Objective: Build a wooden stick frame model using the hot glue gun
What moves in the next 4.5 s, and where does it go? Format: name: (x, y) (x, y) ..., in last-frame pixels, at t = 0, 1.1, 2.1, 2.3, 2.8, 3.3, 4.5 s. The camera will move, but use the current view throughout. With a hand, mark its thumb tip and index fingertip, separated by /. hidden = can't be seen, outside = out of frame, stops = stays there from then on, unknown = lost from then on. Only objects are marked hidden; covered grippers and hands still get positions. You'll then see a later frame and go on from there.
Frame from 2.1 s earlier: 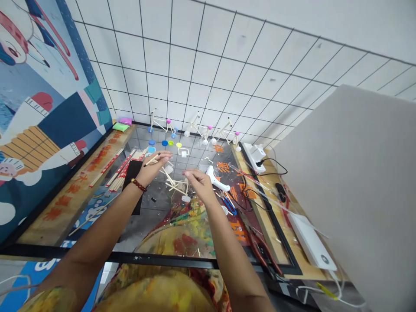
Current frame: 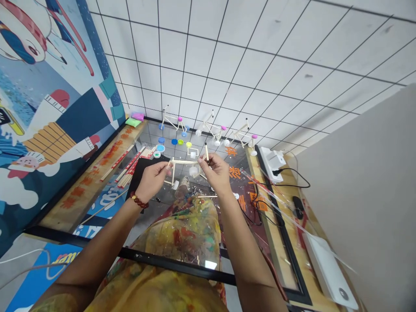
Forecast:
single wooden stick: (185, 162) (191, 171) (189, 173) (189, 172) (189, 173) (190, 171) (194, 169)
left hand: (170, 166)/(171, 174) (173, 181)/(171, 178) (177, 183)/(176, 175) (177, 184)/(175, 174) (175, 185)/(173, 176) (177, 181)/(177, 175) (182, 178)/(182, 171)
right hand: (199, 160)/(200, 161) (203, 165)/(203, 165) (201, 166)/(202, 166) (201, 166)/(201, 166) (200, 166)/(200, 166) (203, 165)/(203, 165) (207, 166)/(207, 167)

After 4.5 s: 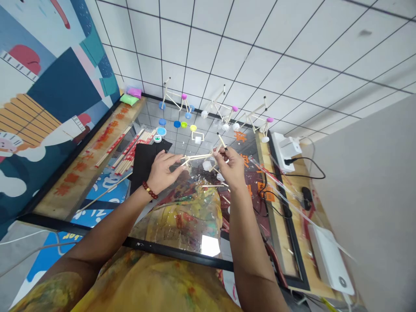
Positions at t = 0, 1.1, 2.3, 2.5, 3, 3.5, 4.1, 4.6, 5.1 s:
right hand: (215, 153)/(213, 154) (215, 152)/(215, 152) (214, 154)/(215, 146) (212, 152)/(211, 149) (212, 152)/(210, 150) (211, 152)/(210, 150) (211, 152)/(210, 150) (212, 152)/(210, 151) (214, 151)/(213, 151)

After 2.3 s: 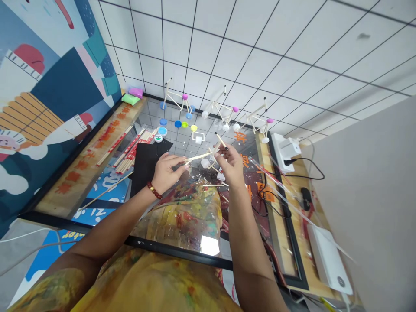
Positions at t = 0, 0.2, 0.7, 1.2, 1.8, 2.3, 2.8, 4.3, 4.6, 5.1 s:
left hand: (187, 165)/(188, 161) (187, 166)/(188, 162) (188, 167)/(189, 160) (184, 164)/(184, 156) (181, 171)/(179, 156) (183, 170)/(182, 161) (184, 170)/(183, 162) (181, 168)/(186, 155) (183, 167)/(186, 157) (183, 165)/(186, 156)
right hand: (215, 153)/(215, 145) (212, 152)/(212, 149) (213, 151)/(211, 150) (212, 152)/(210, 149) (211, 152)/(210, 150) (212, 152)/(211, 150) (214, 151)/(214, 151) (209, 157)/(210, 157) stops

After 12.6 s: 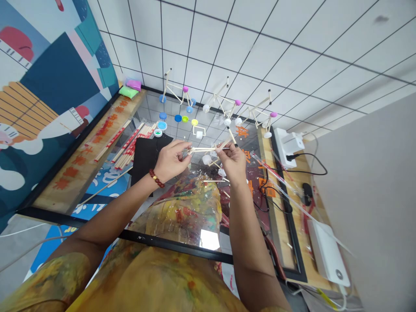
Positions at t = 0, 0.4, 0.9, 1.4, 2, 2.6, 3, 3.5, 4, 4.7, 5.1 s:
right hand: (215, 148)/(219, 148) (215, 148)/(218, 148) (218, 148)/(220, 147) (218, 148)/(219, 148) (216, 149)/(218, 149) (213, 150)/(217, 146) (212, 148)/(215, 146) (212, 146)/(215, 146) (219, 146)/(223, 139) (213, 146)/(214, 143) (213, 148)/(213, 146)

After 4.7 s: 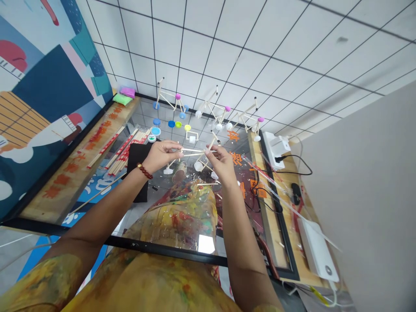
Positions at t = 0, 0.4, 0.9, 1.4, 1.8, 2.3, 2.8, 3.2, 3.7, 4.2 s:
white hot glue gun: (214, 174) (214, 174) (214, 174) (214, 174) (214, 174) (214, 174) (214, 174) (214, 174) (223, 171) hidden
left hand: (185, 156)/(183, 150) (181, 159)/(181, 149) (182, 157)/(183, 152) (182, 157)/(183, 152) (178, 161)/(178, 152) stops
right hand: (205, 151)/(206, 147) (205, 152)/(205, 150) (205, 153)/(205, 149) (204, 153)/(204, 149) (205, 152)/(205, 150) (204, 153)/(207, 148) (213, 153)/(219, 141) (252, 178)/(253, 179) (229, 184)/(222, 173) unknown

